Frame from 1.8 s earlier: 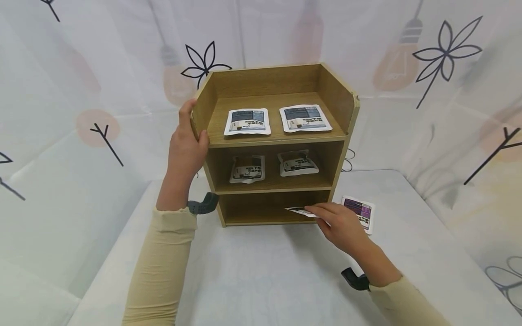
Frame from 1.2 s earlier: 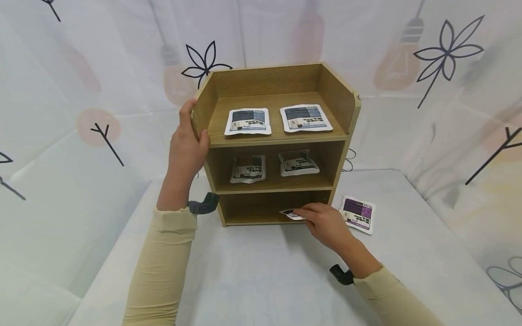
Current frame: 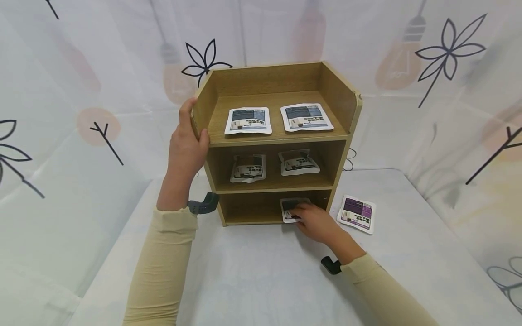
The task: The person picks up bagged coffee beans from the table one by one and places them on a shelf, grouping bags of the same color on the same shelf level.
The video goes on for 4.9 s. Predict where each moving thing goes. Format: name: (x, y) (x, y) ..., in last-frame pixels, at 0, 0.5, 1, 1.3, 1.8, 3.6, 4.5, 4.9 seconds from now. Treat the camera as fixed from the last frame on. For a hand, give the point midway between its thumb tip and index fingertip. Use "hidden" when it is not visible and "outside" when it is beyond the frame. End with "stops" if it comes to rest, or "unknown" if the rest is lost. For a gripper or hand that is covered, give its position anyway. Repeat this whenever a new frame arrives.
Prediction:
right hand: (301, 220) (300, 214) (302, 217) (304, 219) (314, 224) (354, 221) (362, 221) (369, 212)

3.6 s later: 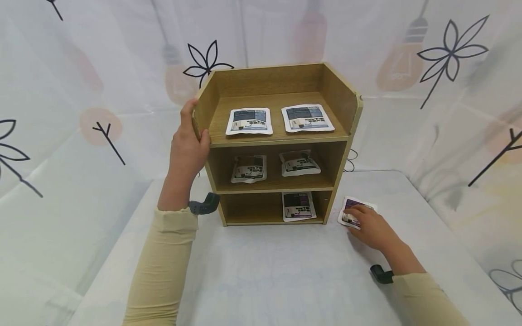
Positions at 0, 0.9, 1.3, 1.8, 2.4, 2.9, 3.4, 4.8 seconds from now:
purple and white coffee bag: (357, 213) (359, 210) (359, 208) (362, 209) (359, 216) (350, 223) (340, 225) (286, 217)
right hand: (355, 222) (363, 222) (370, 213) (378, 208) (375, 214) (364, 220) (350, 224) (298, 215)

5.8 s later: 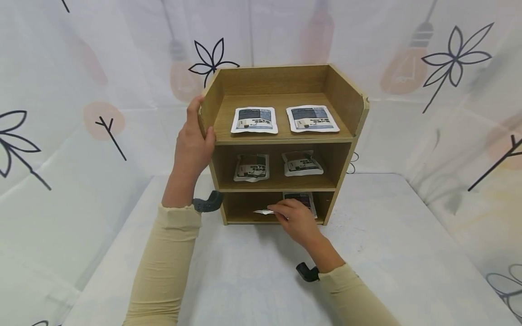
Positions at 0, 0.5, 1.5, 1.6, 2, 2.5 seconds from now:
purple and white coffee bag: (268, 212) (267, 215) (260, 205) stops
right hand: (279, 212) (271, 221) (262, 216) stops

